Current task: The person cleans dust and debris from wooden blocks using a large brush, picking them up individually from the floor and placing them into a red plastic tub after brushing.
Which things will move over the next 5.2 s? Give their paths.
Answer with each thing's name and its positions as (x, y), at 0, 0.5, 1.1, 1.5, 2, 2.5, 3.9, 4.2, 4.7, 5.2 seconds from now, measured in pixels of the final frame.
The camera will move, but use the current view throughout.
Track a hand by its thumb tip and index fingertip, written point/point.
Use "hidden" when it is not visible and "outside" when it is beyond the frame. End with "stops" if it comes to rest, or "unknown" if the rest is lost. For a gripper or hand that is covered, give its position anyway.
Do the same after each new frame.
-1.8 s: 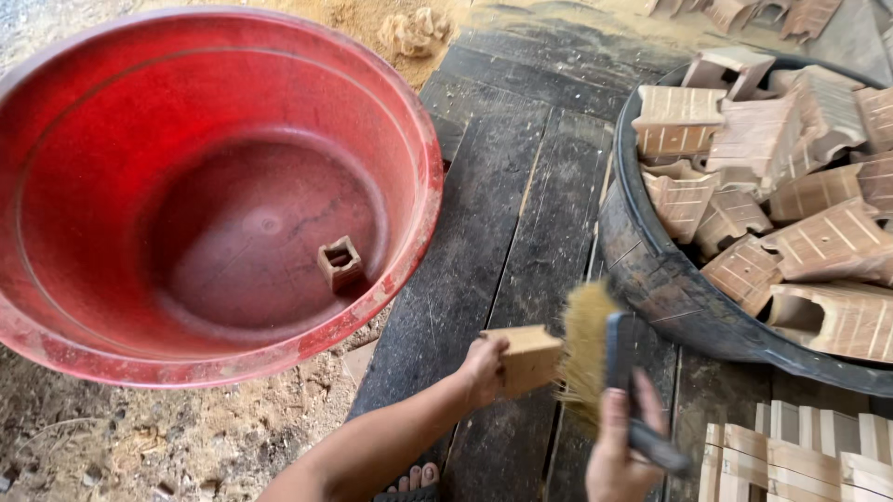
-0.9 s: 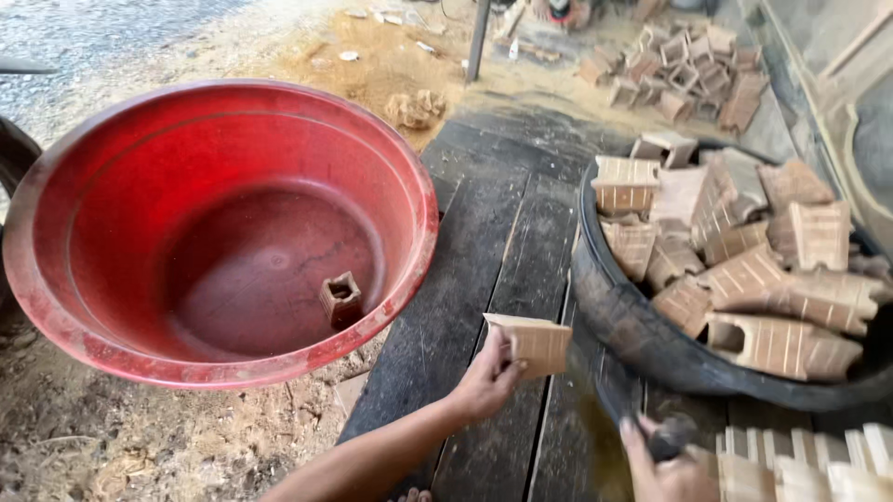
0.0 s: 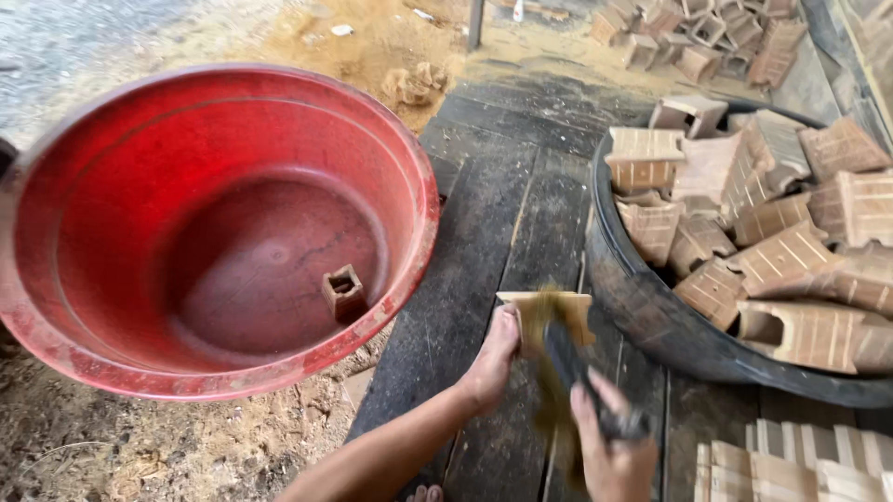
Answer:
hand brush with yellow bristles: (569, 370) (636, 447) (608, 443) (614, 441) (630, 386) (600, 415) (628, 444) (634, 466) outside (611, 430)
hollow grooved wooden block: (541, 318) (531, 333) (529, 326) (494, 398) (529, 361) (515, 335) (571, 342) (578, 343) (580, 455) (556, 387)
left hand: (506, 317)/(531, 313) (504, 323)/(506, 321) (504, 320)/(500, 319) (454, 358)/(469, 395) (523, 384)/(521, 351) (497, 331)/(517, 326) (504, 319)/(565, 316) (530, 328)/(566, 311) (539, 458)/(560, 437) (569, 437)/(545, 341)
right hand: (580, 397)/(590, 374) (644, 454)/(658, 443) (601, 450)/(615, 437) (620, 452)/(638, 447) (637, 398)/(660, 383) (610, 413)/(620, 411) (648, 474)/(655, 473) (640, 492)/(654, 480) outside (600, 456)/(639, 438)

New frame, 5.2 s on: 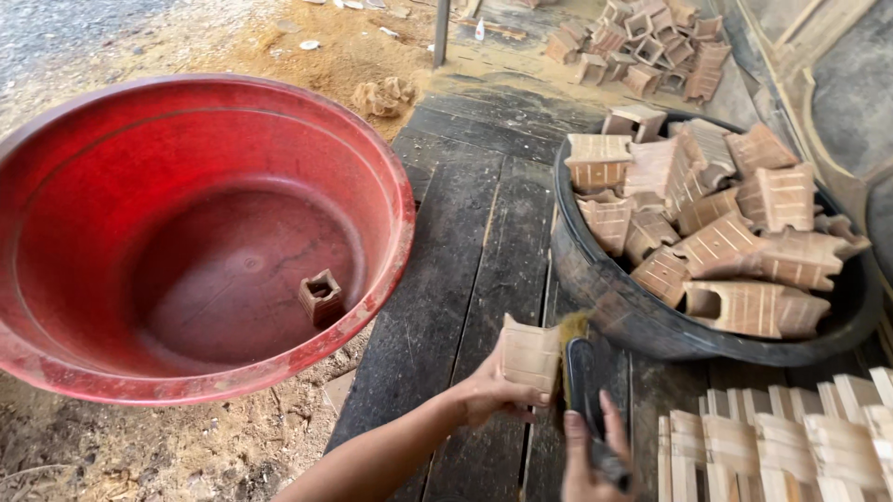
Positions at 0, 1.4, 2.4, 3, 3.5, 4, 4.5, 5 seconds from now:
hand brush with yellow bristles: (580, 390) (653, 386) (626, 381) (613, 392) (572, 385) (636, 389) (607, 400) (579, 375)
hollow grooved wooden block: (530, 358) (522, 333) (522, 336) (522, 331) (527, 347) (512, 348) (524, 342) (516, 349)
left hand: (544, 399)/(518, 320) (518, 379)/(493, 283) (520, 379)/(493, 295) (505, 347)/(520, 327) (517, 365)/(518, 319) (488, 336)/(522, 335) (491, 319)/(519, 328) (506, 339)/(530, 342)
right hand: (573, 413)/(604, 395) (656, 401)/(675, 386) (623, 398)/(657, 383) (628, 401)/(645, 392) (586, 415)/(599, 382) (663, 418)/(665, 393) (621, 410)/(634, 400) (602, 412)/(615, 379)

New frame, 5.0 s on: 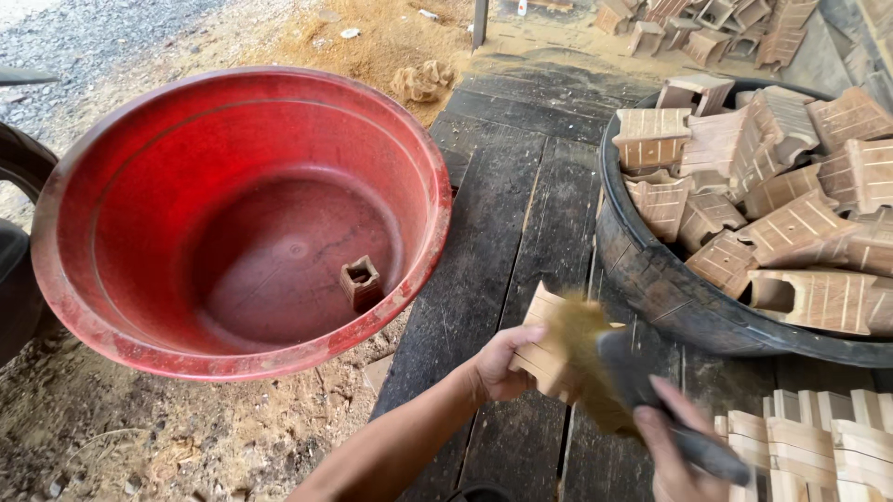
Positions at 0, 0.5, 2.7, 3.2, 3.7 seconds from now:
hand brush with yellow bristles: (621, 374) (649, 388) hidden hidden (630, 428)
hollow grooved wooden block: (553, 343) (544, 315) (493, 300) (467, 357) (485, 366)
left hand: (542, 333)/(569, 337) (525, 296)/(563, 313) (476, 275)/(531, 280) (461, 398)/(447, 339) (486, 394)/(470, 327)
right hand: (646, 416)/(662, 381) (660, 423)/(678, 398) unknown

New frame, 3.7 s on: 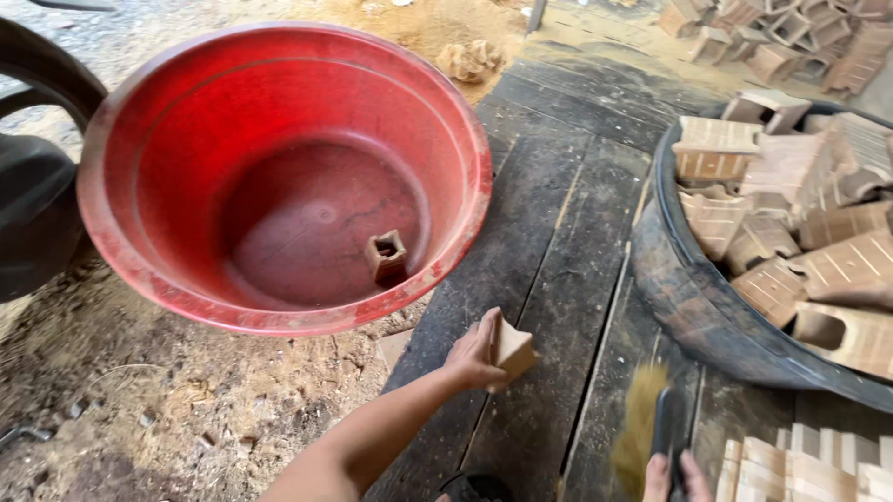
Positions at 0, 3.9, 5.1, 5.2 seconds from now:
hand brush with yellow bristles: (659, 435) (750, 425) (706, 437) (738, 445)
hollow grooved wooden block: (511, 351) (397, 271) stops
hollow grooved wooden block: (712, 223) (625, 355) (631, 350) (624, 348)
left hand: (510, 379)/(502, 311) (597, 319)/(615, 337) (597, 326)/(629, 326) (592, 322)/(620, 322)
right hand: (669, 452)/(698, 448) (738, 438)/(763, 432) (726, 446)/(724, 447) (752, 454)/(757, 447)

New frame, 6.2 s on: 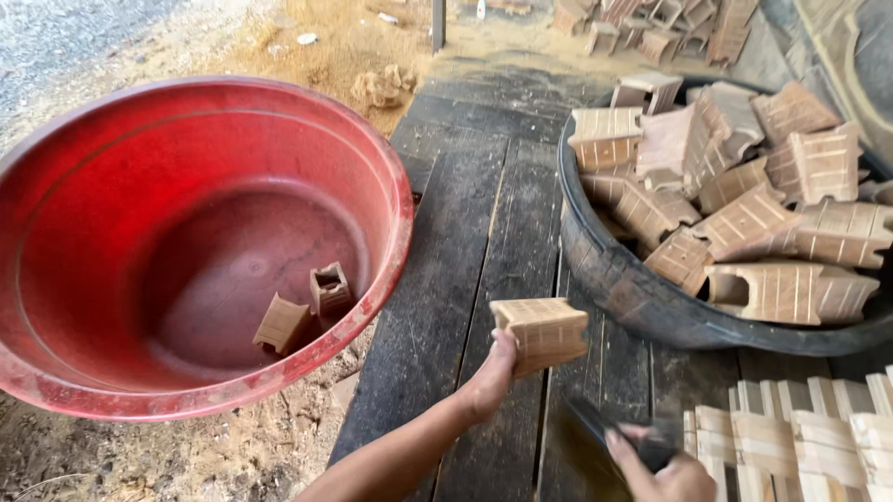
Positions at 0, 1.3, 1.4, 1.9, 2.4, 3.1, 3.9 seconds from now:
hand brush with yellow bristles: (603, 438) (650, 418) (646, 411) (629, 414) (597, 397) (604, 416) (625, 375)
hollow grooved wooden block: (540, 335) (533, 340) (537, 349) (526, 328) (539, 334) (565, 377) (510, 352)
left hand: (496, 318)/(541, 308) (513, 324)/(535, 313) (514, 328)/(537, 323) (504, 314)/(527, 308) (510, 320)/(543, 315) (542, 383)/(552, 357) (503, 359)/(487, 292)
right hand: (615, 431)/(631, 439) (649, 430)/(666, 418) (644, 429)/(659, 410) (626, 425)/(643, 410) (625, 409)/(627, 410) (627, 394)/(624, 384) (626, 385)/(638, 365)

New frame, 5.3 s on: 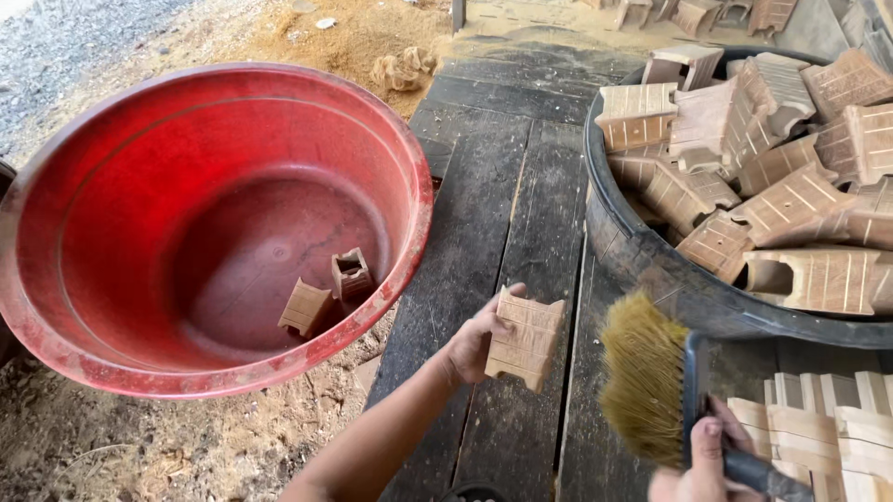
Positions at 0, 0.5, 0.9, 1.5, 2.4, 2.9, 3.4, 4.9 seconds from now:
hand brush with yellow bristles: (681, 393) (665, 428) (623, 435) (592, 393) (677, 435) (605, 405) (599, 416) (730, 428)
hollow grooved wooden block: (525, 339) (533, 356) (566, 387) (558, 383) (552, 371) (546, 352) (538, 341) (552, 329)
left hand: (508, 336)/(526, 297) (519, 322)/(545, 313) (557, 360)/(549, 337) (544, 387)/(542, 317) (545, 378)/(534, 307) (521, 333)/(545, 337) (530, 334)/(538, 322) (548, 373)/(531, 307)
right hand: (701, 423)/(711, 412) (672, 437)/(683, 428) (635, 441)/(652, 435) (645, 428)/(660, 406) (681, 449)/(702, 439) (659, 436)/(669, 421) (622, 430)/(636, 411) (776, 468)/(789, 469)

